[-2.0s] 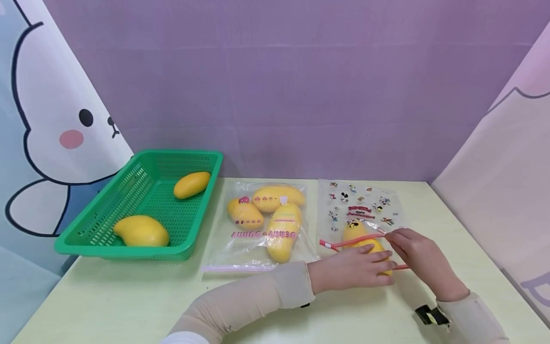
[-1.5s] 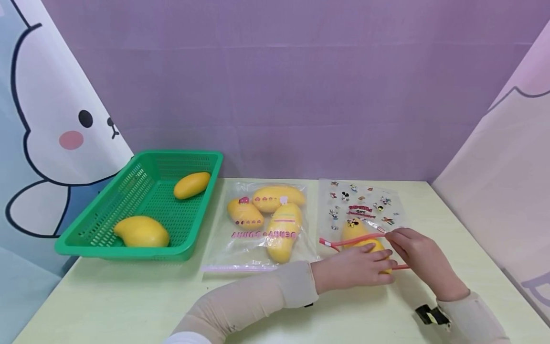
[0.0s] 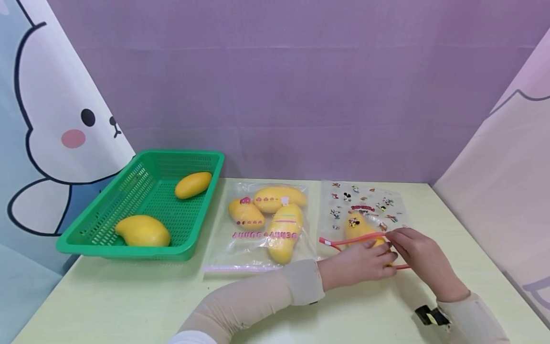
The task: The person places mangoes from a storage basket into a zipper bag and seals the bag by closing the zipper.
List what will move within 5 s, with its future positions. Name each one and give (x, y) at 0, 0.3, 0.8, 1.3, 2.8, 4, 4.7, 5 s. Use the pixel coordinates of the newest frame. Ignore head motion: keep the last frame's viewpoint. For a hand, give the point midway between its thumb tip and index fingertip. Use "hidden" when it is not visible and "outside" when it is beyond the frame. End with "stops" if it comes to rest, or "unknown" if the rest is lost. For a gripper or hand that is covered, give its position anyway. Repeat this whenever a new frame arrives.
yellow mango: (364, 234) (362, 231) (358, 227) (354, 223) (342, 212) (352, 215) stops
left hand: (385, 266) (384, 264) (381, 261) (373, 258) (359, 246) (366, 269) (344, 257) (323, 238)

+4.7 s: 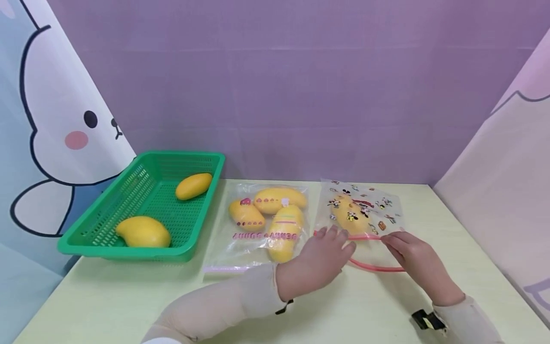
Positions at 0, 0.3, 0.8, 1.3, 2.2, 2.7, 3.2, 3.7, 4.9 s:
large curved yellow mango: (143, 233) (143, 233) (143, 233) (143, 233) (143, 233) (149, 233) (149, 233) (151, 227) (157, 221)
left hand: (344, 258) (323, 239) (276, 206) (224, 192) (167, 204) (150, 227) (145, 231) (151, 234) (153, 228)

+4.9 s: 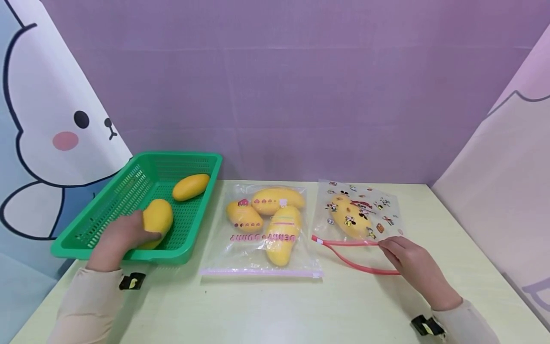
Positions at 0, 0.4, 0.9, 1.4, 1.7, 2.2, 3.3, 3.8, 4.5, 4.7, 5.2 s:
large curved yellow mango: (154, 224) (158, 219) (162, 216) (165, 211) (168, 210) (175, 204) (211, 209) (230, 217) (256, 227) (265, 231) (283, 239)
left hand: (149, 230) (153, 226) (155, 221) (158, 215) (161, 212) (168, 207) (201, 214) (220, 222) (246, 232) (255, 236) (272, 243)

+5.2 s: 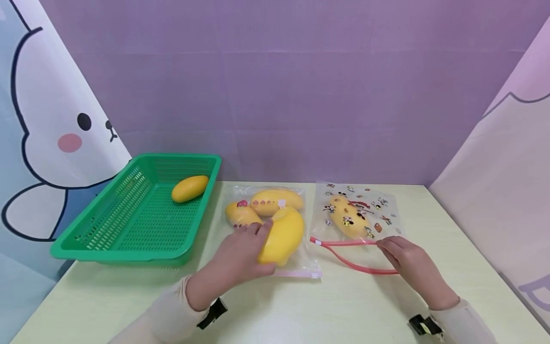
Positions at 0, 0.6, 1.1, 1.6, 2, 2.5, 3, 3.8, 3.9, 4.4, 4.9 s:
large curved yellow mango: (281, 238) (299, 248) (314, 255) (330, 265) (339, 272) (344, 273) (348, 269) (357, 267) (358, 266) (362, 265) (365, 263)
left hand: (271, 243) (289, 252) (303, 260) (319, 269) (327, 277) (335, 278) (341, 274) (350, 272) (351, 271) (357, 271) (359, 269)

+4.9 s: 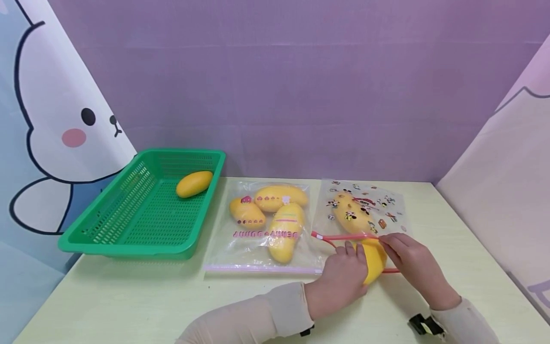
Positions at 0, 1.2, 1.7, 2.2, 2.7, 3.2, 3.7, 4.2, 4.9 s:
yellow mango: (353, 214) (349, 212) (348, 211) (345, 207) (344, 204) stops
large curved yellow mango: (369, 261) (367, 254) (367, 251) (366, 247) (364, 243) (364, 238) (364, 235) stops
left hand: (362, 266) (361, 251) (360, 253) (360, 250) (362, 240) (356, 236) (356, 233) (358, 234) (363, 248)

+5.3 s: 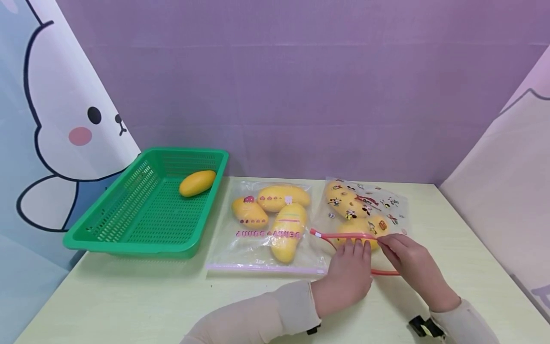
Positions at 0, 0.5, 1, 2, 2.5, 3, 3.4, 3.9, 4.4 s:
left hand: (368, 263) (364, 269) (344, 252) (290, 214) (268, 202) (246, 187) (226, 176) (205, 165) (196, 161)

